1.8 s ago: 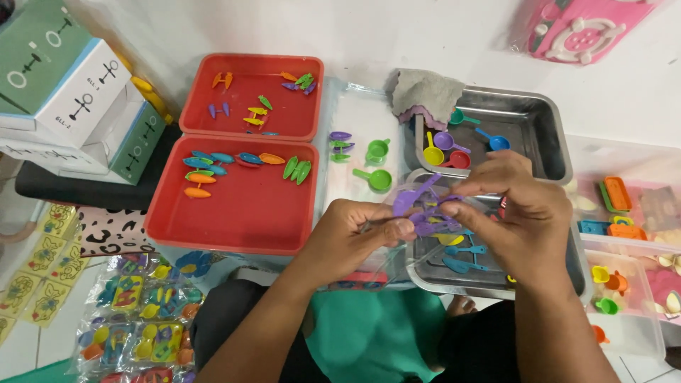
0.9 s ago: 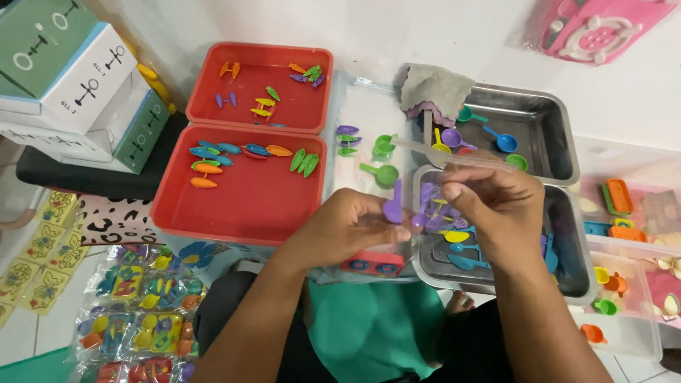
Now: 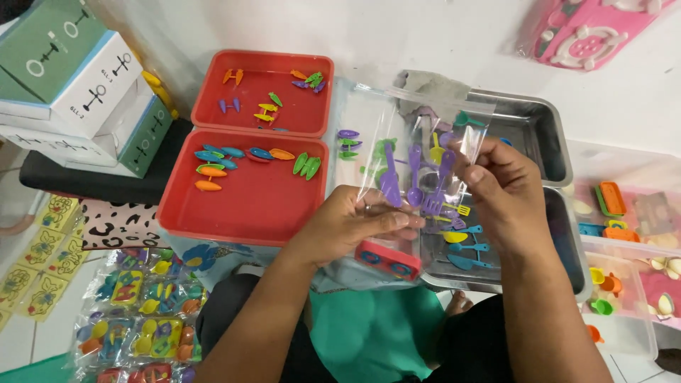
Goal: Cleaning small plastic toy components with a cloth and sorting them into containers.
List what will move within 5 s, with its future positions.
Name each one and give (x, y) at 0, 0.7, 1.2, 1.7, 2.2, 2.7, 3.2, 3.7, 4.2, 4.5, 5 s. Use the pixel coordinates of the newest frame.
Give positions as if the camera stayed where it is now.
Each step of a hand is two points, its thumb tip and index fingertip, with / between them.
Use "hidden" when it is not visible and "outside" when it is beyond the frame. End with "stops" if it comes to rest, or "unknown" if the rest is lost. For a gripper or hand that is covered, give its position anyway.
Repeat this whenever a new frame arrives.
clear plastic bag: (413, 176) (418, 169) (407, 172) (415, 170) (420, 167) (430, 175) (446, 163) (478, 150) (469, 159) (475, 158) (492, 149)
red toy stove: (387, 261) (380, 242) (376, 243) (374, 224) (373, 225) (375, 231) (394, 255) (419, 256) (419, 251) (425, 250) (425, 238)
purple toy utensil set: (418, 181) (418, 186) (410, 195) (414, 183) (412, 192) (419, 196) (429, 193) (457, 176) (441, 208) (449, 206) (451, 197)
left hand: (403, 222)/(410, 215) (400, 202)/(406, 189) (386, 185)/(395, 175) (390, 183)/(393, 173) (393, 184)/(382, 155) (400, 192)/(394, 169) (413, 237)/(421, 227) (423, 262)/(441, 220) (419, 253)/(421, 236) (426, 259)/(425, 243) (424, 255)/(423, 249)
right hand: (464, 165)/(455, 152) (455, 168)/(456, 163) (453, 174)/(451, 161) (464, 171)/(464, 159) (449, 195)/(452, 157) (429, 201)/(432, 184) (451, 196)/(453, 164) (491, 154)/(491, 160) (468, 205)/(468, 195) (441, 213)/(442, 210) (433, 214)/(438, 208)

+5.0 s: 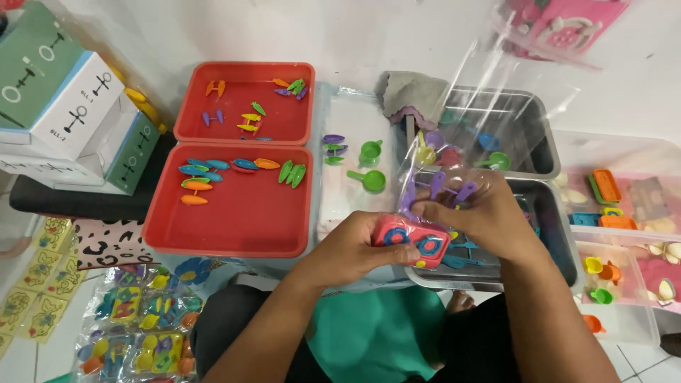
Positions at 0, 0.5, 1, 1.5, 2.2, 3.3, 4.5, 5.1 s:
clear plastic bag: (471, 147) (470, 143) (472, 144) (466, 157) (472, 172) (468, 132) (432, 135) (340, 166)
red toy stove: (411, 240) (409, 236) (401, 230) (395, 229) (395, 229) (412, 226) (405, 215) (355, 245)
purple toy utensil set: (434, 197) (425, 197) (415, 195) (409, 195) (403, 199) (410, 199) (420, 194) (358, 226)
left hand: (410, 257)/(410, 251) (408, 254)/(406, 240) (405, 248)/(408, 228) (398, 246)/(397, 232) (394, 246)/(400, 223) (412, 252)/(418, 222) (406, 231)/(410, 207) (345, 170)/(354, 152)
right hand: (418, 216)/(422, 209) (417, 215)/(418, 203) (444, 185)/(449, 170) (436, 189)/(442, 173) (435, 202)/(438, 191) (426, 201)/(430, 193) (451, 185)/(445, 180) (369, 244)/(362, 220)

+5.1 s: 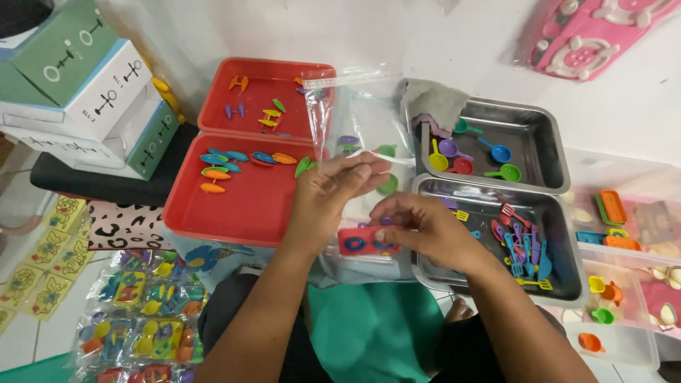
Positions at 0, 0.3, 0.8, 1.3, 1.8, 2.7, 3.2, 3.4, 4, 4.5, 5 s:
clear plastic bag: (360, 165) (353, 177) (349, 181) (351, 185) (346, 173) (390, 199) (400, 206) (402, 206) (392, 191) (406, 186) (414, 184)
red toy stove: (368, 242) (355, 242) (350, 246) (345, 247) (340, 246) (365, 241) (369, 241) (370, 240) (361, 243) (371, 239) (374, 223)
purple toy utensil set: (372, 223) (354, 222) (350, 227) (345, 226) (341, 225) hidden hidden hidden hidden hidden hidden
green toy vegetable pair: (348, 151) hidden hidden hidden hidden (421, 171) (408, 166) (396, 175) (375, 174) (380, 185) (388, 175)
left hand: (366, 168)/(375, 152) (346, 153)/(352, 141) (339, 148)/(347, 135) (343, 148)/(353, 137) (339, 148)/(350, 135) (381, 198)/(406, 180) (389, 205)/(408, 189) (390, 204)/(406, 194) (382, 196)/(395, 193) (395, 212)/(408, 199) (379, 216)/(392, 201)
right hand: (381, 242)/(375, 219) (383, 226)/(379, 189) (412, 155)/(396, 114) (363, 162)/(360, 145) (382, 135)/(375, 118) (445, 183)/(460, 166) (427, 187)/(435, 161) (418, 194)/(420, 166) (405, 201)/(442, 104) (425, 190)/(450, 103) (430, 177)/(433, 160)

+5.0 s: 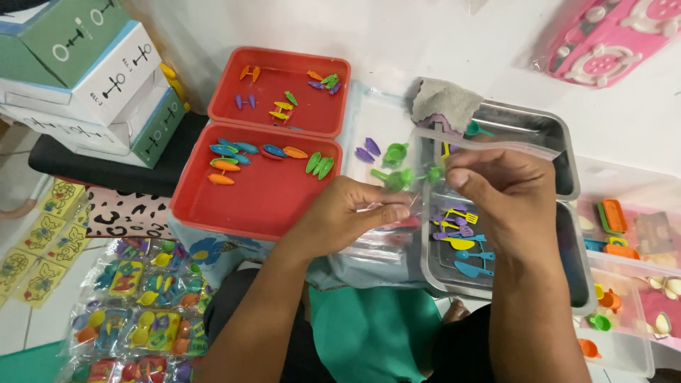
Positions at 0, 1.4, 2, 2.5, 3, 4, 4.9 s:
clear plastic bag: (438, 186) (440, 149) (452, 144) (456, 141) (468, 123) (464, 129) (433, 138)
red toy stove: (394, 224) (397, 250) (400, 239) (402, 239) (411, 228) (414, 212) (407, 198)
green toy vegetable pair: (419, 177) (410, 181) (407, 179) (406, 174) (413, 196) (417, 193) (398, 198)
left hand: (400, 218)/(411, 203) (409, 221)/(423, 209) (415, 207)/(426, 201) (408, 200)/(425, 196) (403, 237)/(413, 209) (414, 228)/(413, 204) (416, 223)/(412, 194)
right hand: (456, 180)/(460, 163) (438, 186)/(436, 170) (436, 182)/(428, 177) (434, 177)/(431, 161) (446, 170)/(445, 155) (429, 186)/(444, 170) (423, 192)/(421, 167)

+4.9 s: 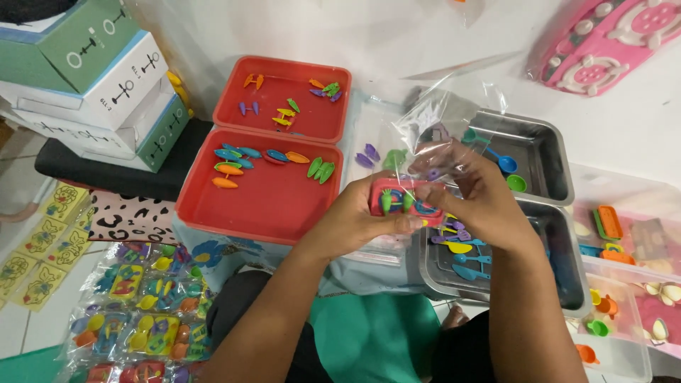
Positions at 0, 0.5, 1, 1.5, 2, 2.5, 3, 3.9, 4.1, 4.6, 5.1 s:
clear plastic bag: (431, 144) (423, 136) (422, 148) (375, 177) (358, 184) (365, 170) (396, 190) (396, 219) (401, 220) (402, 218) (398, 203)
red toy stove: (406, 201) (404, 196) (401, 216) (377, 246) (355, 234) (347, 228) (379, 234) (372, 269) (377, 266) (377, 267) (380, 260)
green toy vegetable pair: (397, 201) (390, 195) (386, 214) (367, 246) (346, 237) (339, 230) (349, 246) (364, 271) (369, 268) (368, 270) (371, 263)
purple toy vegetable pair: (368, 156) (368, 156) (368, 156) (376, 148) (382, 142) (388, 136) (395, 264) (460, 174) (457, 175) (448, 192) (425, 190)
left hand: (415, 225)/(411, 197) (409, 211)/(404, 191) (398, 184)/(400, 172) (374, 161)/(378, 146) (354, 145)/(366, 140) (365, 158)/(381, 149) (389, 191)/(405, 175) (405, 206)/(415, 193) (410, 207)/(419, 195) (412, 207)/(418, 191) (401, 184)/(411, 166)
right hand: (421, 195)/(419, 171) (429, 195)/(420, 173) (417, 192)/(410, 186) (389, 250)/(378, 223) (380, 162)/(377, 148) (406, 147)/(404, 142) (418, 268)/(399, 264) (471, 195)/(473, 175) (469, 194)/(470, 175) (462, 202)/(457, 191) (418, 230)/(426, 156)

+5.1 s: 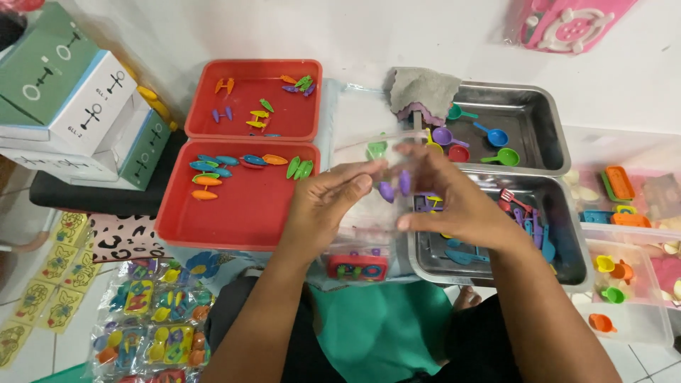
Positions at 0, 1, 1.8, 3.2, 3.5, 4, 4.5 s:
clear plastic bag: (370, 204) (377, 174) (447, 139) (441, 114) (427, 114) (423, 114) (415, 113)
red toy stove: (356, 266) (361, 252) (393, 216) (385, 198) (392, 197) stops
green toy vegetable pair: (348, 270) (352, 253) (383, 213) (377, 196) (379, 196) (379, 196) (385, 196)
purple toy vegetable pair: (395, 187) (377, 226) (417, 192) (409, 189) (410, 193) (410, 200) (418, 198)
left hand: (369, 184)/(380, 162) (368, 209)/(346, 124) (397, 237)/(394, 195) (399, 211)/(394, 177) (398, 210)/(394, 178) (392, 205)/(391, 178) (395, 210)/(391, 183)
right hand: (397, 228)/(399, 148) (388, 240)/(383, 225) (424, 184)/(424, 175) (416, 210)/(416, 150) (425, 179)/(422, 156) (418, 184)/(415, 163) (447, 153)/(434, 161)

